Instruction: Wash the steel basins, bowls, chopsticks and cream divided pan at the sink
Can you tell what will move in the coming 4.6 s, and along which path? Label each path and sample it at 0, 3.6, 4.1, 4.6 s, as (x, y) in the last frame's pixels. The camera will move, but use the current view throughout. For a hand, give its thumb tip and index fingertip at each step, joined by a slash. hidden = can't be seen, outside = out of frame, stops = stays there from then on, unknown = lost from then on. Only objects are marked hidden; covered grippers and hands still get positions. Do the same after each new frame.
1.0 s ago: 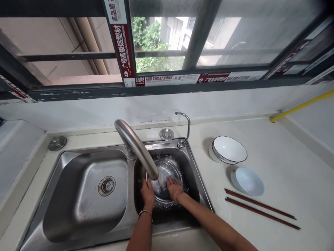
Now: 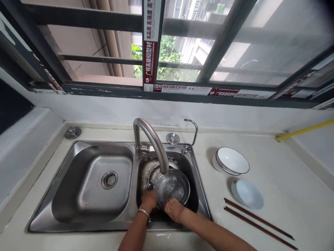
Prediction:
deep steel basin: (172, 189) (142, 186) (146, 190) (138, 187)
left hand: (157, 196)/(157, 199) (122, 190)/(128, 186) unknown
right hand: (170, 213)/(166, 211) (169, 184)/(167, 179) (160, 182)/(157, 170) (166, 188)/(163, 184)

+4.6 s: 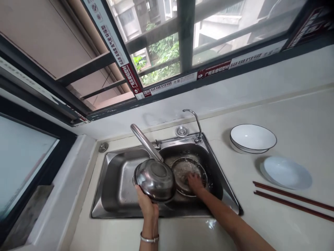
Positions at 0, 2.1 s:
right hand: (188, 180)/(185, 177) (188, 169)/(185, 168)

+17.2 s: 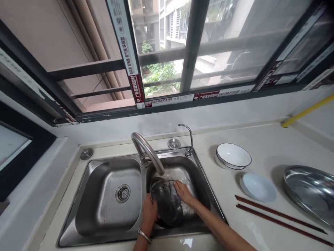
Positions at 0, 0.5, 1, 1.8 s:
shallow steel basin: (166, 202) (168, 198) (173, 199) (173, 196)
left hand: (153, 201)/(156, 200) (163, 206)/(168, 199) (157, 206)/(159, 208) (158, 186)/(162, 195)
right hand: (174, 185)/(172, 191) (163, 176)/(164, 182) (185, 178)/(182, 176) (183, 205)/(182, 209)

